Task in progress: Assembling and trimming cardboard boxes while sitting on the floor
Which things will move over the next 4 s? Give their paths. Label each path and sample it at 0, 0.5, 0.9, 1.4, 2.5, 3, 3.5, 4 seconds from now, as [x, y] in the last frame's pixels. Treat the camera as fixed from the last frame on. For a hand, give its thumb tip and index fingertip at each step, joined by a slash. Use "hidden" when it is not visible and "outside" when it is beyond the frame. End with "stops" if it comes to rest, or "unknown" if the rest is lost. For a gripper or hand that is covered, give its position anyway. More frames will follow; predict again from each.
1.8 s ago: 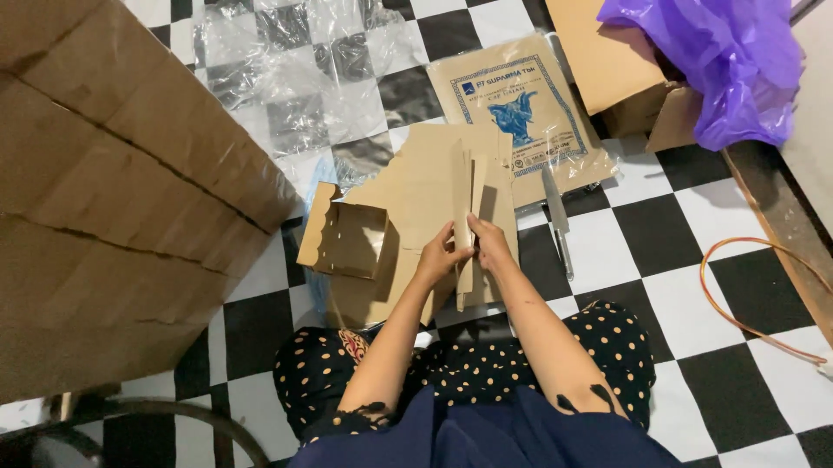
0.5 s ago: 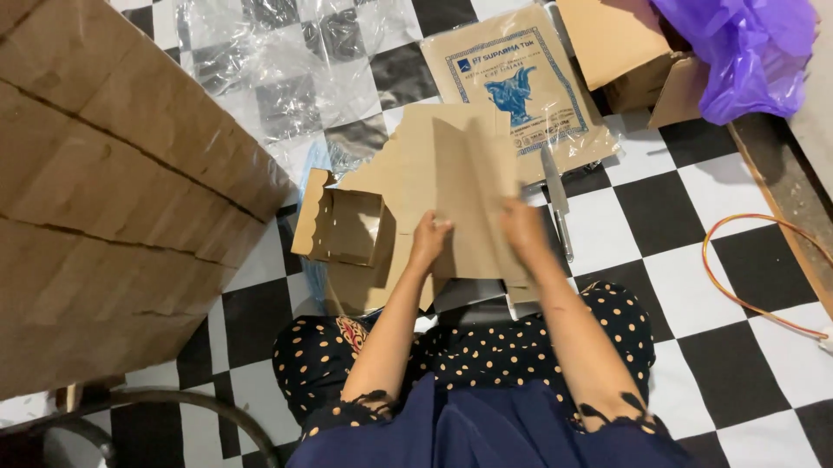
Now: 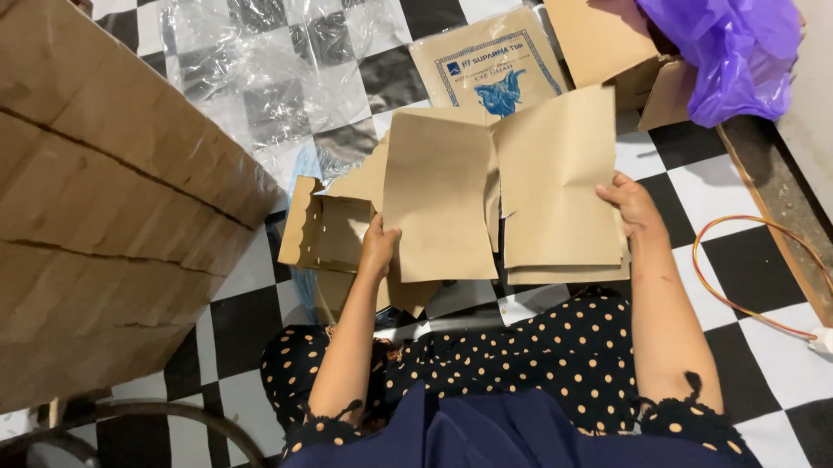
stack of brown paper sheets: [560, 186] [531, 213] [505, 212] [526, 209] [530, 178] stops
brown paper sheet: [439, 198] [440, 206] [427, 215] [439, 210] [433, 217] [431, 222] [432, 222] [424, 224]
steel knife: [553, 211] [553, 211] [553, 211] hidden [483, 155] [478, 159] [478, 162] [549, 160]
left hand: [397, 228]/[383, 211] [418, 189]/[414, 184] [454, 127]/[451, 134] [461, 142]/[458, 143] [464, 152]/[462, 154] [464, 157]/[459, 156] stops
right hand: [592, 190]/[596, 174] [579, 213]/[583, 210] [563, 211]/[568, 198] [554, 212]/[561, 209] [488, 186]/[487, 160] [482, 189]/[480, 164] [484, 191]/[481, 166] [542, 193]/[558, 163]

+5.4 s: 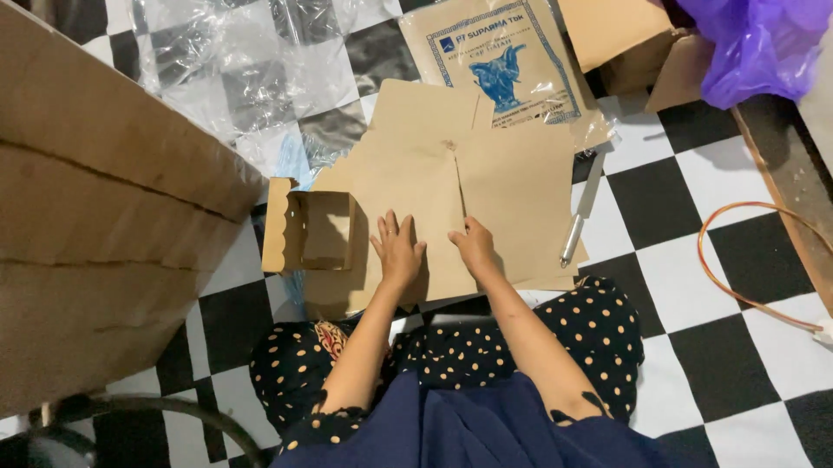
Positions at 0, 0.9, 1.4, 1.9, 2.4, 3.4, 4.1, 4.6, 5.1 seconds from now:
stack of brown paper sheets: [517, 208] [524, 207] [489, 212] [489, 215] [495, 213] [487, 216] [451, 236] [446, 232] [444, 229]
brown paper sheet: [410, 221] [393, 235] [393, 235] [393, 235] [393, 235] hidden hidden hidden hidden
left hand: [423, 246]/[409, 218] [484, 240]/[478, 226] [435, 236]/[430, 219] [436, 233]/[428, 222] [446, 222]/[435, 198] [382, 194]/[411, 193] [388, 225]/[372, 216] [367, 213]/[365, 208] [366, 204]/[371, 204]
right hand: [450, 234]/[460, 224] [567, 207]/[572, 203] [518, 227]/[523, 226] [518, 233]/[528, 226] [533, 226]/[537, 223] [520, 217]/[520, 209] [527, 204]/[532, 196] [525, 191]/[530, 186] [516, 192]/[521, 186]

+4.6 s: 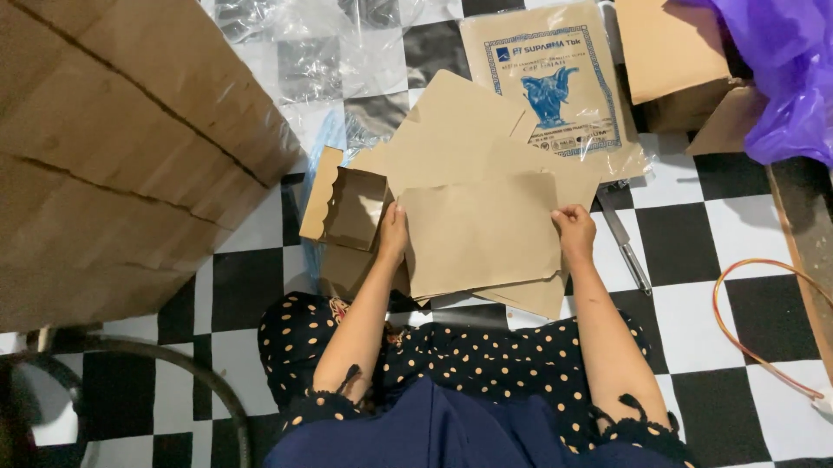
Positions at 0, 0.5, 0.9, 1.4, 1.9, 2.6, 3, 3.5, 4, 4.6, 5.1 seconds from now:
stack of brown paper sheets: [482, 234] [477, 231] [484, 231] [456, 249] [444, 249] [440, 242] [447, 242] [439, 268] [465, 314] [437, 275] [447, 272]
left hand: [403, 202]/[399, 198] [402, 194]/[404, 195] [409, 198]/[407, 190] [431, 236]/[426, 222] [430, 229]/[433, 222] [428, 226]/[430, 216] [425, 226]/[420, 216] [426, 227]/[422, 209] [439, 257]/[445, 238] [419, 234]/[418, 219] [437, 264]/[432, 257]
right hand: [556, 211]/[561, 207] [545, 211]/[551, 206] [539, 229]/[548, 218] [481, 243]/[486, 221] [433, 252]/[433, 227] [479, 243]/[477, 243] [481, 252]/[484, 241] [466, 290]/[474, 262] [534, 223]/[530, 225] [478, 305]/[478, 295] [402, 209]/[398, 203]

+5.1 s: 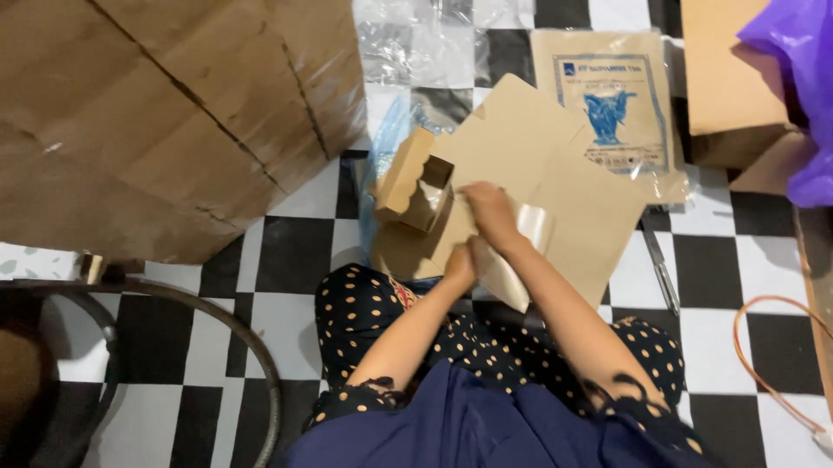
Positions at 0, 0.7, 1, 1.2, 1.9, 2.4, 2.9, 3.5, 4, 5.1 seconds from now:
stack of brown paper sheets: [513, 257] [492, 244] [498, 249] [505, 249] [509, 240] [443, 229] [443, 229] [497, 230] stops
small scalloped cardboard box: [416, 185] [407, 181] [409, 190] [419, 176] [427, 163] [417, 166] [407, 152] [392, 155] stops
small brown paper liner: hidden hidden hidden hidden hidden [394, 185] [424, 127] [504, 213] [492, 248] [521, 235]
left hand: [482, 254]/[477, 247] [484, 256]/[475, 259] [484, 248]/[478, 248] [477, 246]/[475, 244] [469, 248]/[464, 251] [402, 229]/[402, 215] [400, 223]/[393, 192] [457, 224]/[455, 224] [468, 234]/[461, 224] [455, 230]/[453, 226]
right hand: [464, 195]/[459, 189] [388, 179]/[387, 178] [403, 189]/[401, 186] [435, 187]/[431, 181] [417, 175]/[412, 169] [407, 187]/[411, 182] [449, 127]/[450, 120] [497, 240]/[499, 233] [514, 263]/[530, 237] [544, 248]/[551, 251]

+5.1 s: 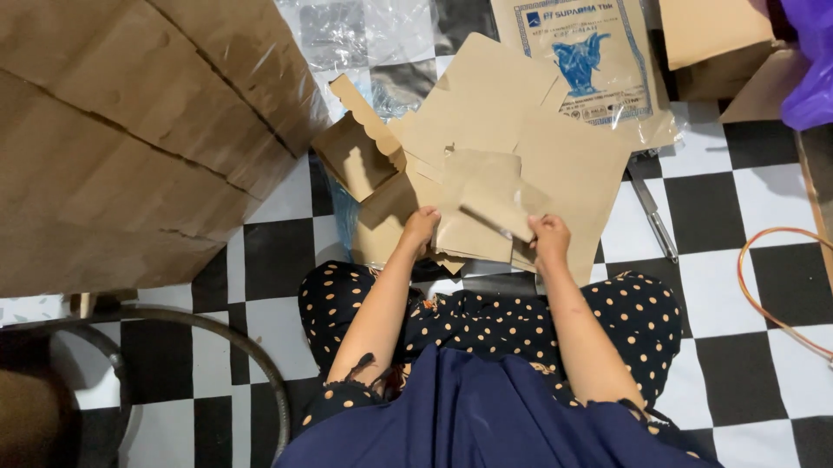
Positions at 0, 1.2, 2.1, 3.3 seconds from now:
stack of brown paper sheets: [476, 205] [503, 261] [508, 214] [498, 250]
small brown paper liner: [502, 208] [564, 146] stops
left hand: [439, 211]/[437, 208] [471, 187]/[475, 185] [468, 235]/[467, 215] [442, 178]/[422, 205]
right hand: [530, 218]/[538, 220] [523, 209]/[523, 206] [507, 231]/[541, 204] [515, 239]/[511, 241]

